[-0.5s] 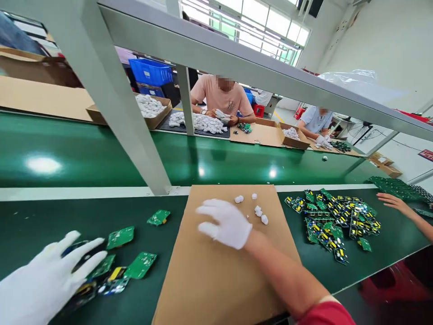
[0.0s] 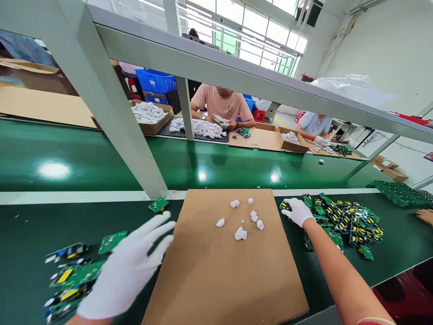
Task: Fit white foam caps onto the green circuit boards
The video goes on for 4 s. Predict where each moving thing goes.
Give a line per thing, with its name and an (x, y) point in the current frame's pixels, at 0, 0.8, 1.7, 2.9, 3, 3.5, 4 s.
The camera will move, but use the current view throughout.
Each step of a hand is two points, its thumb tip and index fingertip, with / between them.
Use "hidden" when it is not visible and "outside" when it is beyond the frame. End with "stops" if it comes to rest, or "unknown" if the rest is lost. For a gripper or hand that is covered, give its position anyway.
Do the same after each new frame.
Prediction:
strip of joined green circuit boards: hidden hidden hidden (179, 260) (158, 262) (64, 285) (56, 304)
small green circuit board with yellow part: (286, 206) (188, 226) (138, 226) stops
bunch of loose green circuit boards: (80, 274) (80, 274) (69, 269) (30, 289) stops
left hand: (167, 236)/(175, 227) (206, 246)/(201, 241) (125, 270)/(134, 246) (169, 264)/(175, 262) (122, 280)/(145, 260) outside/(56, 290) (26, 291)/(76, 290)
right hand: (283, 211)/(284, 201) (187, 232)/(185, 212) (147, 226)/(144, 213) unknown

